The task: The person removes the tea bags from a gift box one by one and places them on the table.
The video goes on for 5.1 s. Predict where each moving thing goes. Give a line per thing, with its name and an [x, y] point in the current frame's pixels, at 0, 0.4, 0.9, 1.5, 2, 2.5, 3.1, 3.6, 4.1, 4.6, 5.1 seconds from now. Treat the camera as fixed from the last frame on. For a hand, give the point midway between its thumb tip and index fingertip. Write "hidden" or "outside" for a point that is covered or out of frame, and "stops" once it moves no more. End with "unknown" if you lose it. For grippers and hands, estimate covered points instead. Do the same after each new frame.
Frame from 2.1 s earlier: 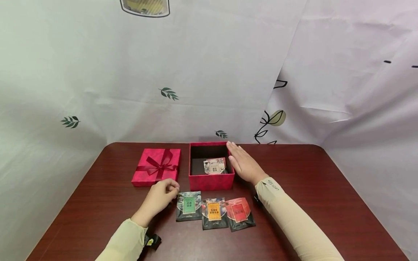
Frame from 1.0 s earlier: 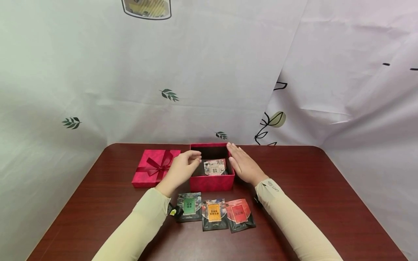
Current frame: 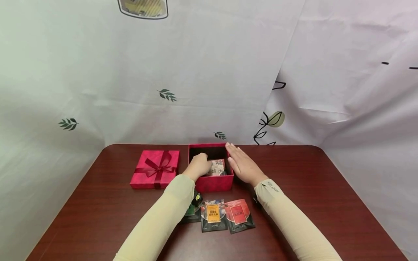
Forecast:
beige tea bag: [217, 167] [217, 168] [218, 170] [219, 169] [218, 167] [219, 165] [215, 163] [209, 160] [202, 167] [188, 181] [172, 188]
left hand: [207, 161] [208, 168] [208, 161] [212, 163] [211, 159] [210, 156] [203, 154] [194, 151] [185, 158] [172, 173] [156, 180]

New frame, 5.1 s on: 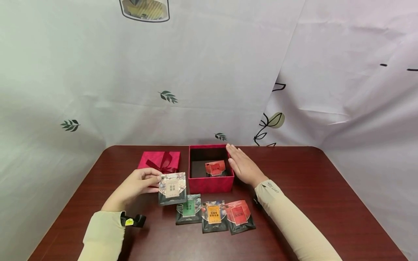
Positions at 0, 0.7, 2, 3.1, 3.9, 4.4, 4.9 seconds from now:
beige tea bag: [172, 188] [164, 202] [160, 202] stops
left hand: [157, 180] [147, 193] [146, 197] [172, 170] [206, 154] [208, 158] [209, 161]

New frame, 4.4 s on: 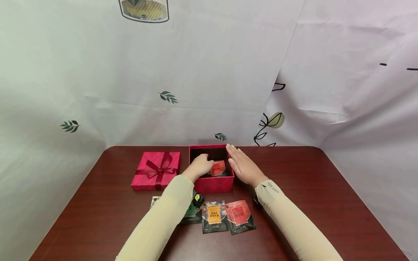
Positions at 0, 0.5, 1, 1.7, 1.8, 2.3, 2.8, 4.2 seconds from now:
red tea bag: [217, 169] [218, 169] [218, 168] [218, 168] [219, 167] [219, 166] [219, 163] [199, 171]
left hand: [208, 158] [209, 162] [210, 162] [208, 156] [208, 156] [210, 161] [210, 159] [183, 168]

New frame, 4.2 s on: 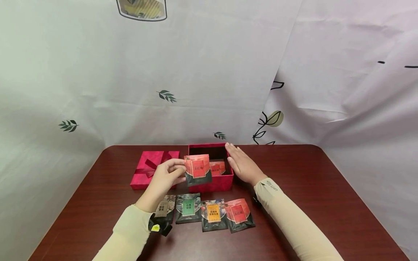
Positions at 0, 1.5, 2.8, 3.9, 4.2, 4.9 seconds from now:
red tea bag: [198, 170] [152, 196] [137, 209] stops
left hand: [182, 167] [134, 191] [117, 207] [156, 177] [179, 169] [205, 158]

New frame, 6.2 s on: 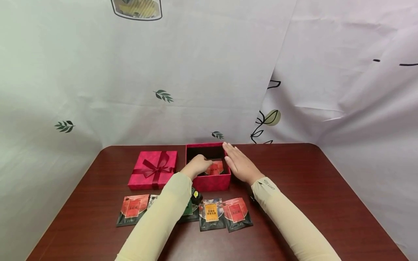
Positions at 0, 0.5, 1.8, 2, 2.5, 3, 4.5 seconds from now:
red tea bag: [215, 168] [216, 166] [211, 156] [208, 156] [200, 165] [187, 192] [186, 228]
left hand: [207, 162] [205, 158] [200, 153] [196, 154] [184, 166] [172, 191] [170, 230]

